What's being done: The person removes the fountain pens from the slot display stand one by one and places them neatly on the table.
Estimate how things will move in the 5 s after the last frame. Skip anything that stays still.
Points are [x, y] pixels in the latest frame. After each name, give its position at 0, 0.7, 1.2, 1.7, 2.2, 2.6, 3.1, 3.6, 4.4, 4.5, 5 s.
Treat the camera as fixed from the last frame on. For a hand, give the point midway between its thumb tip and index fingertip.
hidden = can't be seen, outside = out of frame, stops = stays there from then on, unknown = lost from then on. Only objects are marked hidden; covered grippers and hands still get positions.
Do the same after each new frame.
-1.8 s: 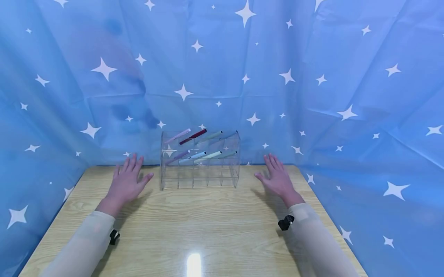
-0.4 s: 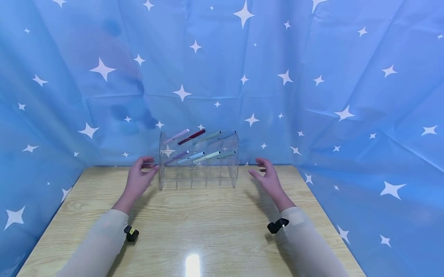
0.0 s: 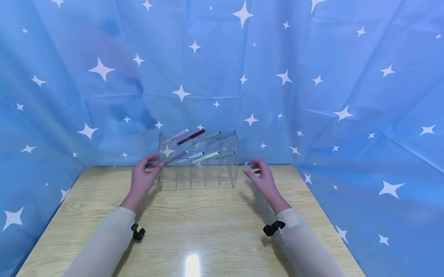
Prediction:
gray-teal fountain pen: [221, 156] [221, 156] [221, 156] [221, 156] [220, 156] [225, 153] [237, 155] [229, 169] [206, 189] [203, 192] [194, 197]
right hand: [253, 166] [240, 165] [234, 158] [228, 156] [225, 157] [229, 154] [240, 153] [234, 167] [211, 184] [208, 186] [199, 191]

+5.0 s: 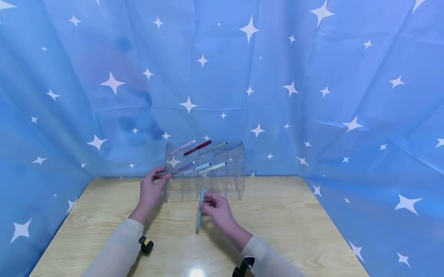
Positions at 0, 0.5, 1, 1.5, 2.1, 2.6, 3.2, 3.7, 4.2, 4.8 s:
gray-teal fountain pen: [201, 208] [195, 213] [188, 216] [177, 218] stops
right hand: [205, 202] [199, 206] [192, 207] [181, 211] [177, 215] [176, 214] [177, 217] [179, 216] [192, 204] [224, 175]

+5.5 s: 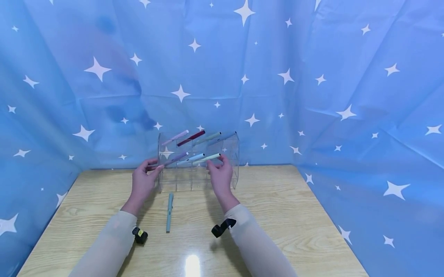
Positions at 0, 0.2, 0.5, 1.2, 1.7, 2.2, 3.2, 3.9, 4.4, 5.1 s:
pale mint green fountain pen: [207, 158] [207, 158] [206, 158] [212, 153] [223, 154] [219, 160] [199, 188] [185, 208] [179, 210] [176, 213]
right hand: [219, 156] [216, 157] [214, 158] [218, 152] [229, 151] [227, 154] [206, 178] [189, 196] [184, 198] [179, 200]

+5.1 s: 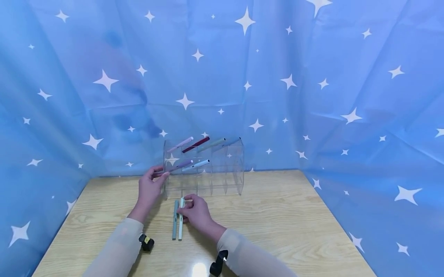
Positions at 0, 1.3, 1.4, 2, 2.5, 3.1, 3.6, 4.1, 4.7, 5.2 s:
right hand: [185, 205] [184, 207] [184, 207] [185, 205] [201, 188] [212, 169] [210, 164] [207, 162] [204, 163] [209, 160]

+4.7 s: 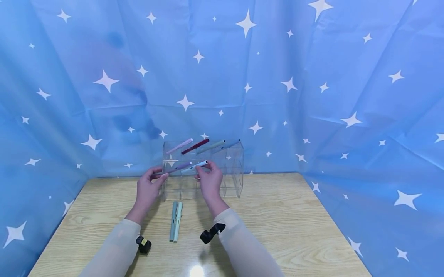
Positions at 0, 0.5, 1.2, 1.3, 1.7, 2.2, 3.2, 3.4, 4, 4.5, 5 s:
light blue fountain pen: [194, 167] [200, 162] [213, 161] [214, 162] [218, 169] [214, 178] [203, 199] [198, 205] [192, 211] [187, 217] [185, 219]
right hand: [203, 164] [209, 162] [222, 160] [223, 160] [224, 161] [220, 169] [208, 189] [204, 193] [197, 200] [191, 207] [188, 206]

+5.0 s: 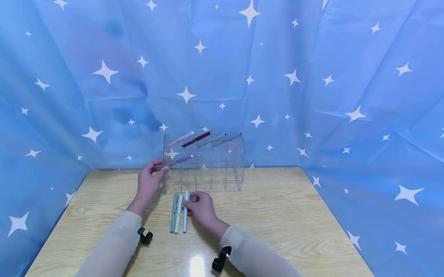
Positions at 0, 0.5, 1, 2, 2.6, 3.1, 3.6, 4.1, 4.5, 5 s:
purple fountain pen: [181, 160] [181, 160] [181, 160] [181, 160] [181, 160] [181, 160] [181, 160] [181, 160] [182, 158] [190, 154]
right hand: [189, 199] [189, 199] [189, 199] [193, 197] [200, 171] [198, 161] [190, 158] [186, 158] [188, 157] [197, 153]

